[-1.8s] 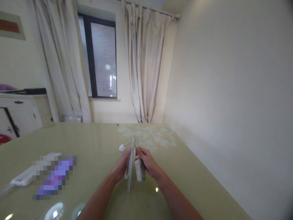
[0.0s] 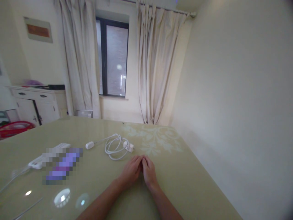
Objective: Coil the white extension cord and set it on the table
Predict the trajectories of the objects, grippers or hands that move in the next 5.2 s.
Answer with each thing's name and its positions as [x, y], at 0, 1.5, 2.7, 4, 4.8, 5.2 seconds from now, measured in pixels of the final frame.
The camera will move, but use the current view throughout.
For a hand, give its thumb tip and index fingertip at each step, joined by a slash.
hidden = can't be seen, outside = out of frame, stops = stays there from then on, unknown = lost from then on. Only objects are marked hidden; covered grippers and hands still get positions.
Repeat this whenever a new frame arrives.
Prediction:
white extension cord: [117, 147] [132, 148] [140, 156] [143, 157] [146, 159] [147, 160]
left hand: [139, 165]/[147, 158] [131, 157]/[132, 157] [129, 148]/[124, 145] unknown
right hand: [142, 156]/[139, 161] [150, 150]/[147, 153] [138, 166]/[132, 162] [137, 162]/[134, 163] [141, 161]/[139, 159] [143, 159]/[140, 158]

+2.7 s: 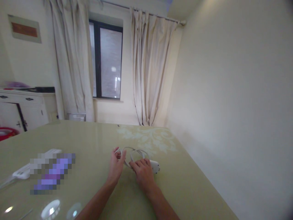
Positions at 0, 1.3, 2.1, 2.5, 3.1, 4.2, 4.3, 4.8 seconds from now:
white extension cord: [136, 158] [139, 159] [142, 161] [143, 161] [141, 160] [146, 159] [145, 160] [139, 154]
right hand: [134, 168]/[129, 164] [134, 164]/[130, 165] [137, 163]/[135, 161] [139, 161]/[136, 160] [140, 161]/[138, 159] [166, 148]/[158, 150] [172, 149]/[165, 148] [183, 152]/[183, 154]

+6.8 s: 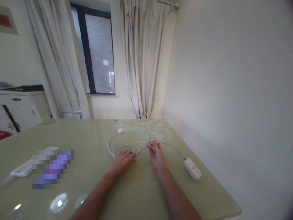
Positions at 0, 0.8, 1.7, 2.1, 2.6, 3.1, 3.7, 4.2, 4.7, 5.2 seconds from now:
white extension cord: [138, 152] [137, 152] [136, 151] [132, 152] [131, 153] [126, 163] [131, 158] [146, 144] [146, 140] [140, 141]
left hand: [136, 160]/[136, 155] [134, 155]/[134, 157] [134, 155]/[136, 154] [134, 153]/[137, 153] [133, 156]/[136, 155] [130, 151]/[131, 150] [139, 171]/[142, 157] [126, 151]/[130, 144] unknown
right hand: [151, 141]/[154, 143] [157, 139]/[155, 143] [150, 141]/[147, 145] [139, 147]/[140, 147] [152, 141]/[155, 136] [135, 153]/[134, 149] [155, 141]/[154, 145] [174, 141]/[172, 146] [186, 145]/[181, 149] [172, 139]/[169, 148]

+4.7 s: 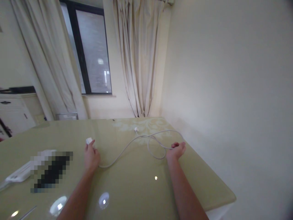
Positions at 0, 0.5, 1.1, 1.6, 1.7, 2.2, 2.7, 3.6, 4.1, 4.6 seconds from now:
white extension cord: [146, 138] [140, 139] [143, 138] [139, 143] [136, 145] [138, 148] [129, 150] [129, 149] [131, 147] [130, 147]
right hand: [184, 140]/[180, 144] [170, 135]/[168, 144] [177, 136]/[171, 137] [184, 137]/[170, 137] [181, 137]/[166, 137] [170, 136]/[164, 141] [148, 140]/[146, 143] [148, 140]/[145, 149] [157, 136]/[155, 142] [156, 137]/[153, 142]

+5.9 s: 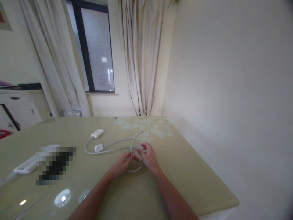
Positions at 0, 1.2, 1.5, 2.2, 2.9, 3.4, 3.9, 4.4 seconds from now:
white extension cord: [130, 149] [140, 148] [141, 149] [127, 149] [132, 156] [141, 149] [141, 150] [129, 152]
left hand: [136, 156]/[138, 160] [100, 139]/[104, 146] [104, 145]/[104, 142] [130, 156]/[131, 146] [114, 146]/[114, 144] [107, 150]/[99, 148] [142, 165]/[143, 154] [147, 167]/[146, 170]

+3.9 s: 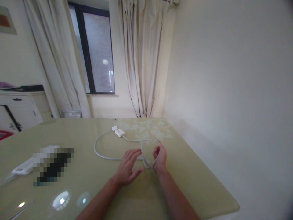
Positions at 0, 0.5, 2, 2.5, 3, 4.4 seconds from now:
white extension cord: [140, 152] [128, 153] [126, 148] [125, 144] [122, 137] [127, 158]
left hand: [140, 167]/[142, 155] [145, 169]/[144, 172] [121, 155]/[125, 150] [121, 148]/[122, 146] [109, 144]/[110, 142] [140, 168]/[140, 159]
right hand: [159, 142]/[157, 144] [146, 145]/[147, 142] unknown

